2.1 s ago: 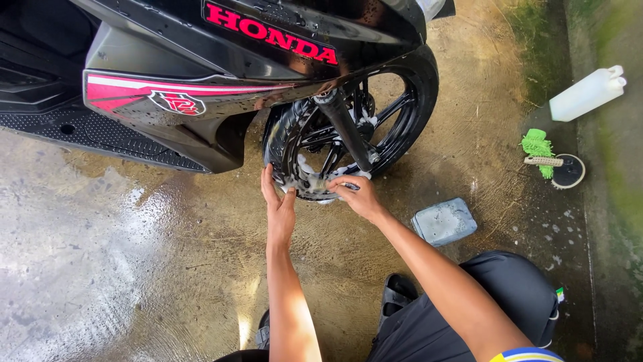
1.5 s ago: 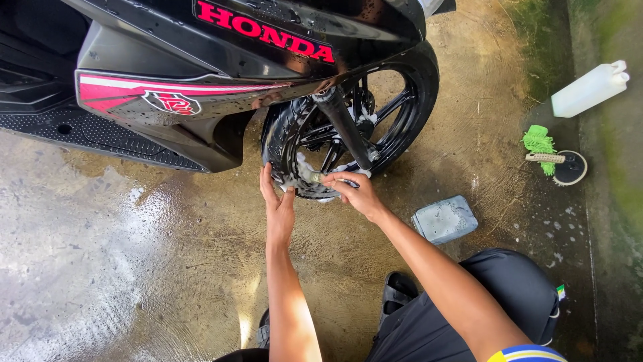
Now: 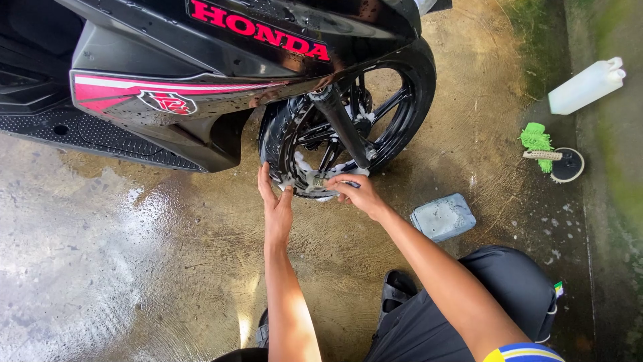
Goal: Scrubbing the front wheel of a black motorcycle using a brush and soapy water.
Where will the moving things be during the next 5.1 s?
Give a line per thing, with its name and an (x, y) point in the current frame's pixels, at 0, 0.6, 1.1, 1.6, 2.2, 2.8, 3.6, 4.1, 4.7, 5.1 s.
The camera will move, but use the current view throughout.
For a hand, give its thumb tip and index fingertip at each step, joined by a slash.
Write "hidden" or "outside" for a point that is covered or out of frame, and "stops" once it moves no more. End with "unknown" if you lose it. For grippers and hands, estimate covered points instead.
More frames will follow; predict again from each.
small paintbrush with wooden handle: (331, 183) (336, 186) (341, 183) (343, 184) (351, 182) (352, 185) (350, 187) (352, 187) (356, 184) (346, 186)
right hand: (333, 186)/(327, 182) (337, 192)/(331, 190) (342, 187)/(338, 183) (342, 189)/(338, 187) (348, 190)/(341, 186) (350, 195)/(344, 191) (349, 196)/(342, 192) (352, 196)/(344, 192) (356, 198)/(347, 194) (345, 200)/(336, 193)

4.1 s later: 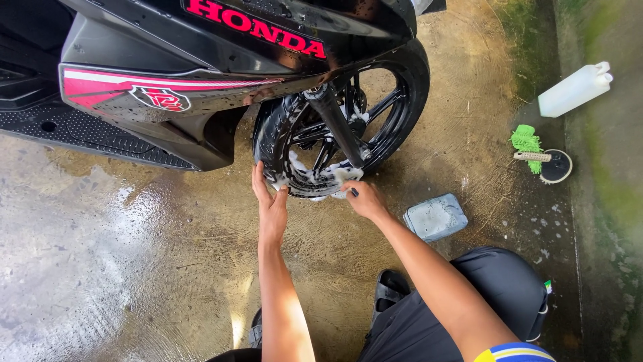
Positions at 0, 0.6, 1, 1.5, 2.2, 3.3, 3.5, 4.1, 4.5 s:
small paintbrush with wooden handle: (347, 186) (350, 183) (341, 185) (341, 186) (351, 186) (332, 187) stops
right hand: (347, 195)/(339, 191) (351, 197)/(342, 192) (340, 198)/(330, 192) (342, 194)/(334, 190) (348, 197)/(341, 192) (334, 196)/(326, 190) stops

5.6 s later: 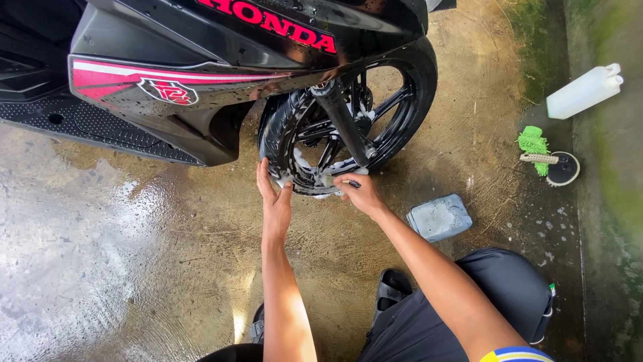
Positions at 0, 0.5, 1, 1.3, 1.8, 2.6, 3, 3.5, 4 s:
small paintbrush with wooden handle: (338, 181) (339, 181) (341, 182) (342, 181) (342, 182) (342, 185) (338, 185) (341, 185) (357, 180)
right hand: (337, 186)/(332, 180) (338, 187)/(332, 183) (341, 189)/(334, 185) (339, 186)/(335, 179) (341, 187)/(338, 181) (341, 190)/(339, 183) (337, 191)/(333, 185) (343, 190)/(337, 184) (361, 188)/(354, 182)

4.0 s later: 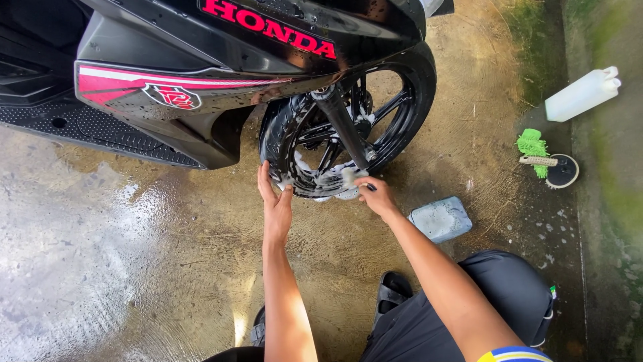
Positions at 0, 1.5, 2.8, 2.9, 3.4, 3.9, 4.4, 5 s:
small paintbrush with wooden handle: (358, 181) (357, 181) (329, 186) (326, 183) (323, 177) (322, 178) (324, 174) (323, 173)
right hand: (361, 190)/(354, 183) (356, 192)/(348, 186) (330, 196)/(324, 193) (326, 190)/(319, 187) (321, 182)/(316, 180) (321, 180)/(317, 178) (328, 177)/(324, 174) (325, 174)/(322, 170)

